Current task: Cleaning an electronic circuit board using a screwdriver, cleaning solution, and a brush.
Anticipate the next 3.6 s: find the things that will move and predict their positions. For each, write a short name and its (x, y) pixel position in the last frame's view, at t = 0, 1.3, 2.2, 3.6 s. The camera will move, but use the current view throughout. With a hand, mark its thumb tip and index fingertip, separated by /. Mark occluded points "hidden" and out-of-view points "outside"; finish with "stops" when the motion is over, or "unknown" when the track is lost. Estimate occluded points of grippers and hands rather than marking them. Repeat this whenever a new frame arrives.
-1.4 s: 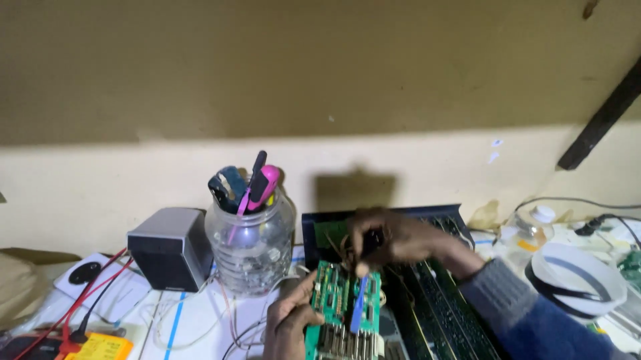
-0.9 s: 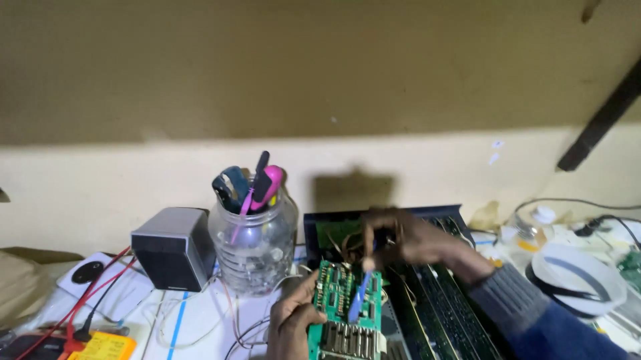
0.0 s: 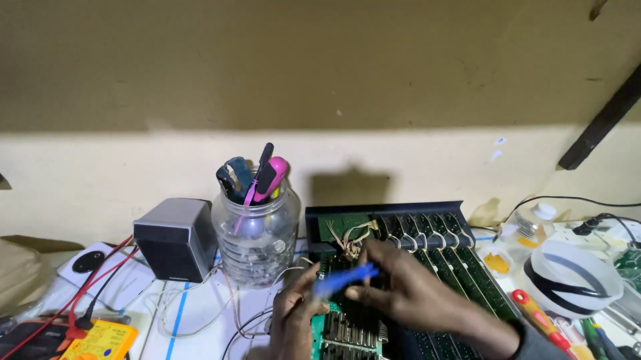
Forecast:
green circuit board: (348, 318) (350, 322) (355, 330) (358, 325)
blue toothbrush: (347, 278) (368, 278) (350, 248) (351, 258)
left hand: (325, 299)/(327, 254) (331, 280)/(323, 260) (338, 267)/(346, 260) (340, 267)/(352, 270)
right hand: (348, 293)/(356, 270) (372, 286)/(377, 285) (352, 273)/(352, 275) (353, 281)/(357, 278)

